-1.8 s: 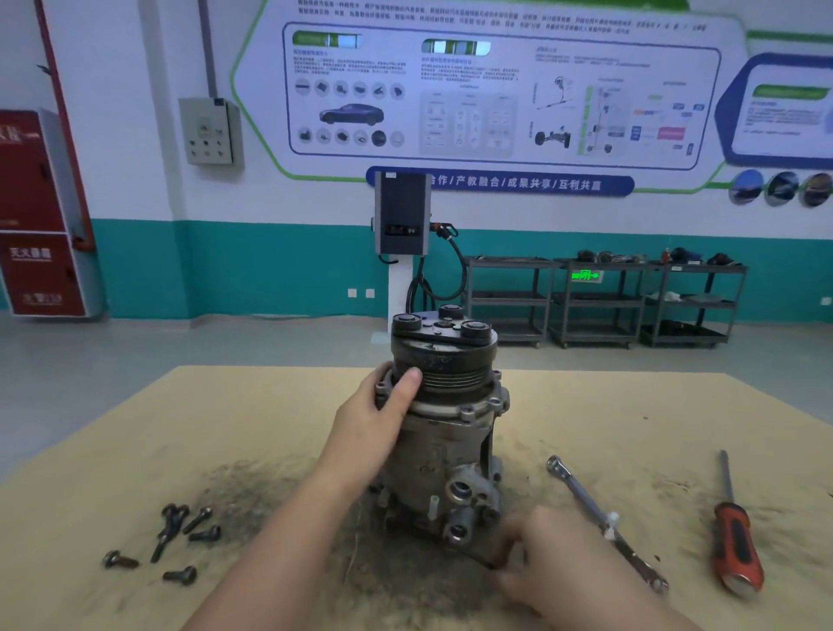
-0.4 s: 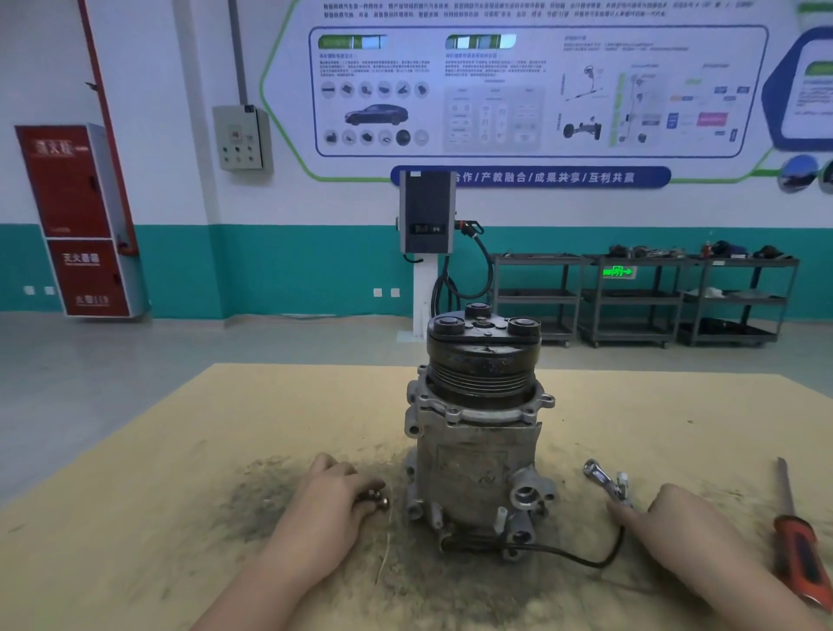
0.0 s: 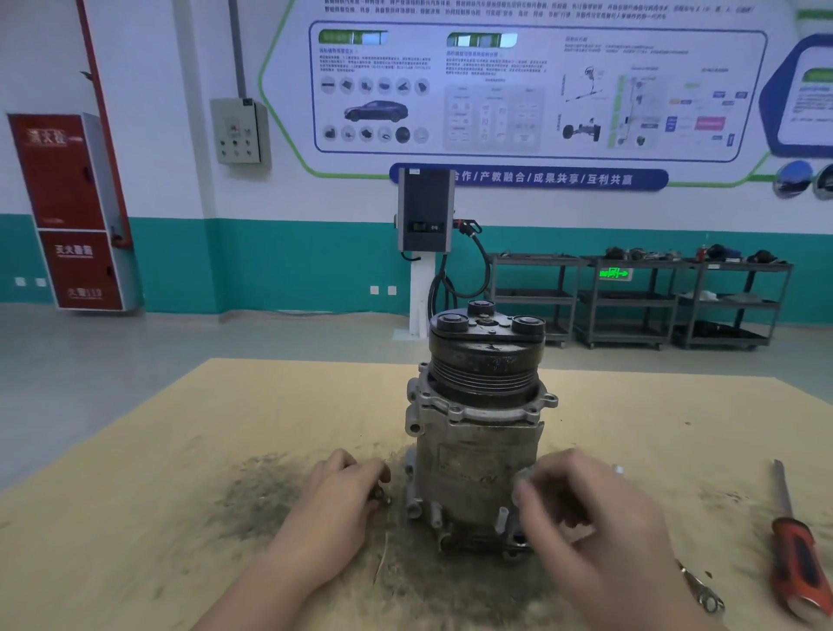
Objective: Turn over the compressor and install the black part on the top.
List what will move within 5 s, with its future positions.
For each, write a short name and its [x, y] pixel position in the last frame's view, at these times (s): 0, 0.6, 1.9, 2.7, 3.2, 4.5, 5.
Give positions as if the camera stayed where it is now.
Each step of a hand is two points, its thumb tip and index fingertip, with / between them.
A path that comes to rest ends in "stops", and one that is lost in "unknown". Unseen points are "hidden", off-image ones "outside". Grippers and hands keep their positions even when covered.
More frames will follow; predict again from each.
short dark bolt: hidden [420, 405] [426, 385] stops
short dark bolt: hidden [437, 404] [456, 403] stops
left hand: [379, 491]/[390, 478] [432, 419]/[439, 389] [433, 381]/[439, 381] [358, 518]/[354, 499] [357, 514]/[356, 501] [426, 343]/[441, 336] [413, 343]/[432, 337]
right hand: [515, 483]/[527, 500] [430, 412]/[435, 395] [447, 400]/[433, 390] [466, 414]/[440, 386] [493, 363]/[511, 389] [455, 372]/[513, 297] [459, 373]/[515, 299]

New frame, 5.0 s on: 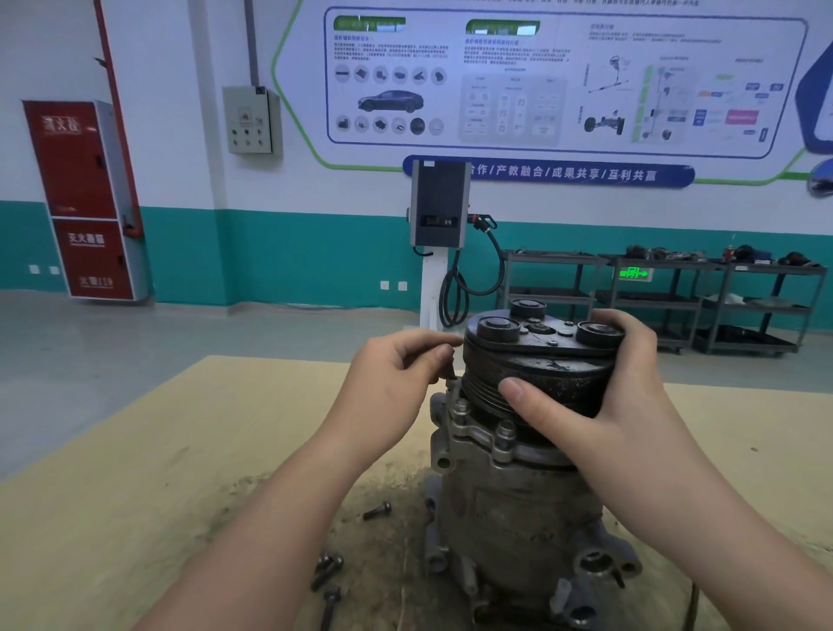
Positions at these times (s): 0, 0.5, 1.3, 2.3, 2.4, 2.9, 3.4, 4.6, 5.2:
short dark bolt: [377, 511] [377, 511] [521, 339] [620, 420] [621, 428] [612, 429] [599, 446] [596, 437] [596, 437]
short dark bolt: [328, 571] [328, 571] [328, 571] [338, 555] [338, 554] [387, 523] [509, 444] hidden hidden
short dark bolt: [321, 563] [321, 563] [321, 563] [321, 563] [321, 563] [382, 537] [489, 490] hidden hidden
left hand: [439, 350]/[462, 343] [437, 344]/[459, 325] [431, 404]/[477, 297] [335, 564]/[329, 553] [338, 564]/[333, 548] [341, 544]/[344, 541] [508, 511]/[498, 454] [459, 366]/[469, 338] [428, 321]/[456, 336]
right hand: [514, 402]/[577, 300] [515, 398]/[581, 297] [548, 372]/[526, 287] [610, 423]/[610, 428] [606, 422]/[610, 428] [592, 420]/[607, 428] [569, 442]/[593, 442] [575, 368]/[578, 353] [580, 361]/[571, 377]

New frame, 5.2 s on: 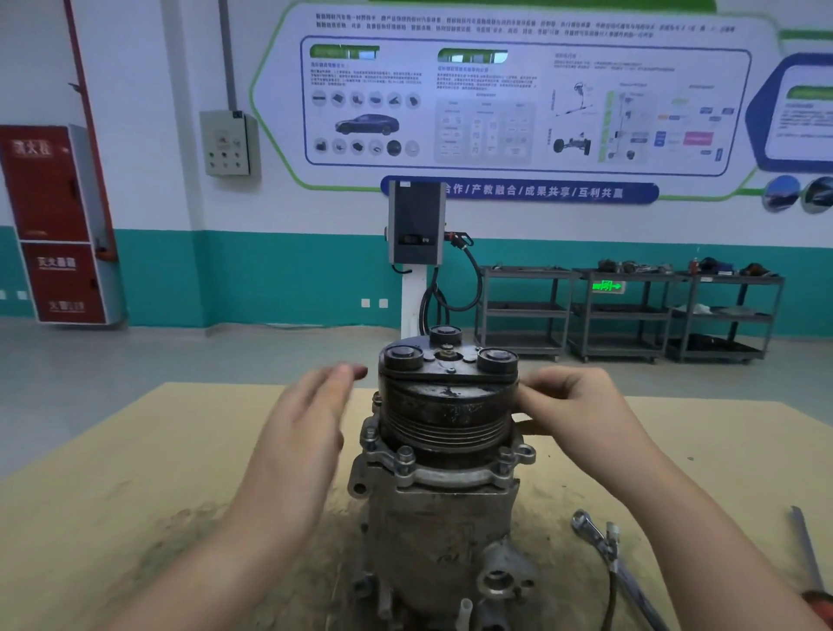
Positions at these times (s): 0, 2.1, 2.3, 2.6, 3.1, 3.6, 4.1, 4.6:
silver ring wrench: [627, 583] [627, 583] [627, 583] [627, 583] [627, 583] [627, 583] [627, 583] [649, 606]
short dark bolt: hidden [516, 396] [501, 402] stops
right hand: [498, 384]/[489, 400] [504, 388]/[516, 380] [495, 389]/[504, 382] [490, 393]/[493, 380] [481, 394]/[486, 389] [499, 371]/[488, 361] [579, 472]/[609, 488] [615, 575]/[653, 577]

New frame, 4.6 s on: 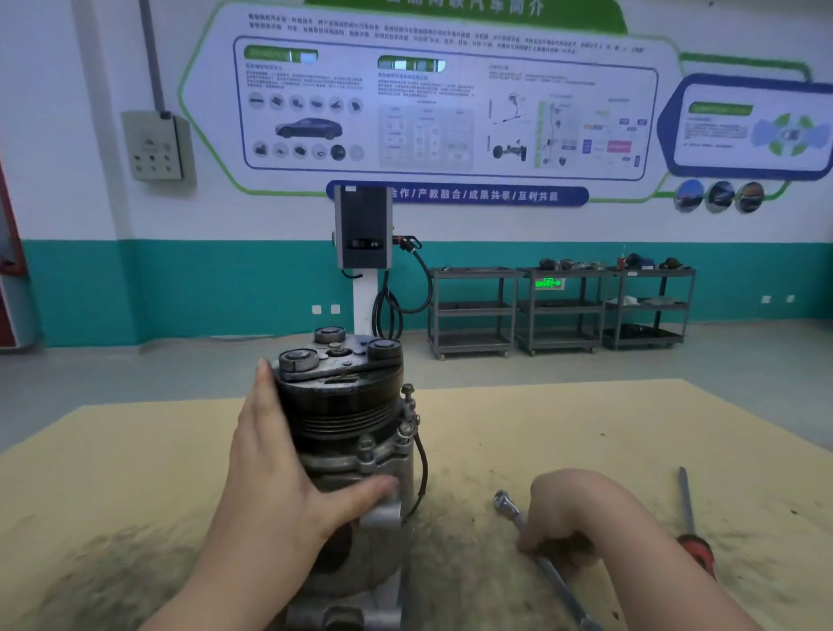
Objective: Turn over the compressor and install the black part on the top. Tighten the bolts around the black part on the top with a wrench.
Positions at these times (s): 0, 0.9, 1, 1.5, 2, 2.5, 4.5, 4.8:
metal compressor with black pulley: [344, 479] [307, 479] [307, 479] [307, 479] [303, 491] [296, 495] [297, 484] [292, 488]
silver ring wrench: [547, 566] [359, 378] [355, 378] [476, 366] [449, 378] [457, 398] [180, 561] [80, 501]
left hand: [393, 495]/[274, 355] [355, 425]/[374, 450] [364, 452]/[374, 489] [332, 430]/[294, 360] [348, 476]/[306, 360] [333, 479]/[291, 359] [327, 499]/[268, 378] [335, 498]/[271, 395]
right hand: [527, 545]/[555, 541] [475, 331]/[477, 333] [473, 327]/[477, 333] [493, 342]/[491, 338] [467, 341]/[465, 352] [478, 364]/[469, 372] [300, 475]/[302, 468] [240, 462]/[242, 456]

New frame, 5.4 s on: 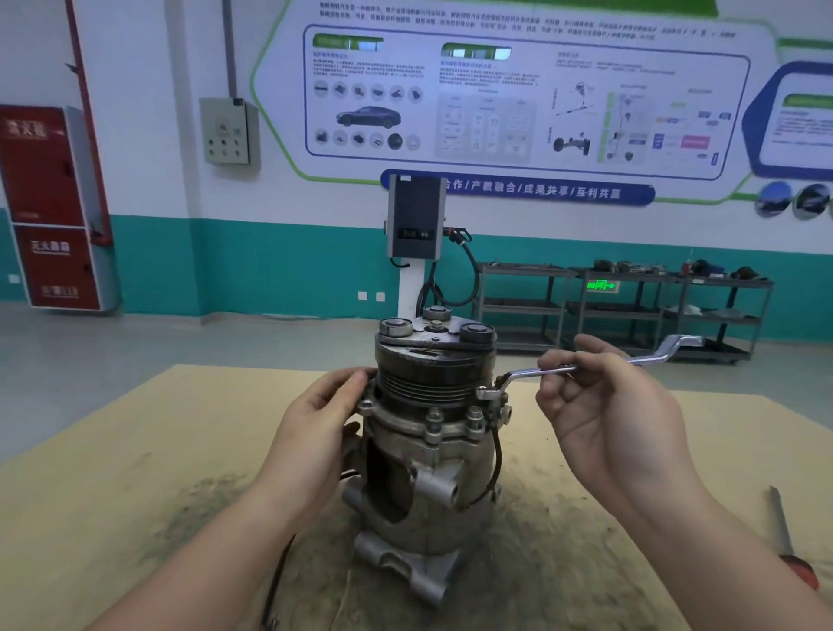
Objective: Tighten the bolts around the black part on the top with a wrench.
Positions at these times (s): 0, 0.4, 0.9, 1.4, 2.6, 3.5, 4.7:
silver ring wrench: [588, 367] [577, 373] [472, 470] [603, 354] [660, 375] [517, 440] [532, 438]
left hand: [365, 374]/[386, 375] [362, 372]/[387, 373] [367, 374]/[367, 374] [360, 373]/[374, 368] [431, 462]/[387, 372] [438, 451]/[414, 395] [427, 421]/[408, 387]
right hand: [569, 361]/[575, 341] [562, 369]/[568, 352] [440, 435]/[446, 426] [580, 331]/[572, 336] [594, 332]/[565, 338] [439, 447]/[457, 389] [498, 477]/[467, 373]

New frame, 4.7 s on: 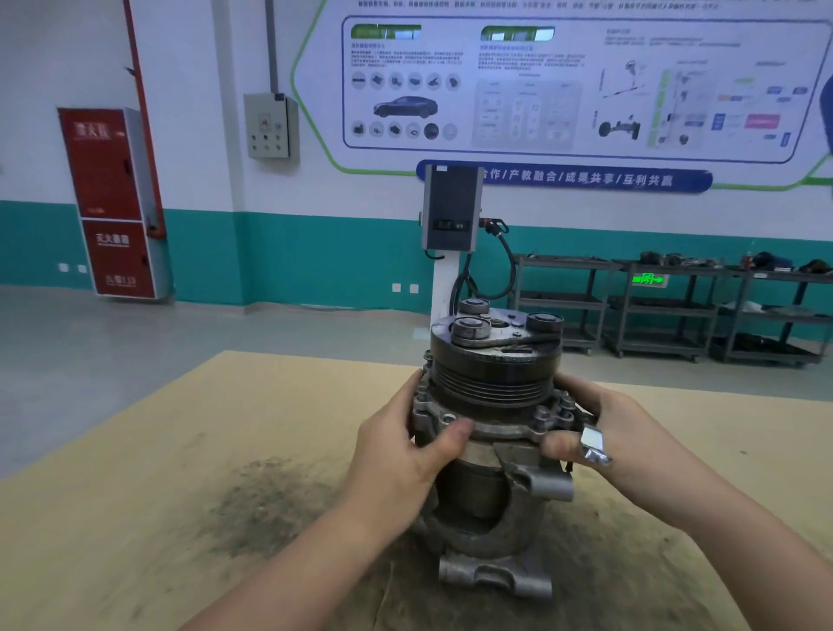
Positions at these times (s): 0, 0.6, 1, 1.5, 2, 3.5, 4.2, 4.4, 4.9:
metal compressor with black pulley: [492, 448] [491, 448] [488, 447] [484, 449] [463, 448] stops
silver ring wrench: [591, 440] [583, 437] [571, 425] [604, 436] [704, 370] [694, 355] [659, 389] [667, 402] [656, 537]
left hand: [477, 417]/[454, 381] [462, 414]/[446, 376] [473, 411]/[458, 381] [455, 404]/[455, 393] [419, 370]/[415, 333] [477, 437]/[454, 363] [512, 434]/[440, 350] [522, 404]/[432, 343] [525, 390]/[425, 351]
right hand: [559, 480]/[516, 369] [553, 477]/[526, 376] [511, 484]/[512, 381] [529, 427]/[539, 379] [700, 304]/[654, 341] [667, 306]/[626, 317] [635, 350]/[634, 344] [631, 363]/[630, 347] [574, 450]/[584, 419]

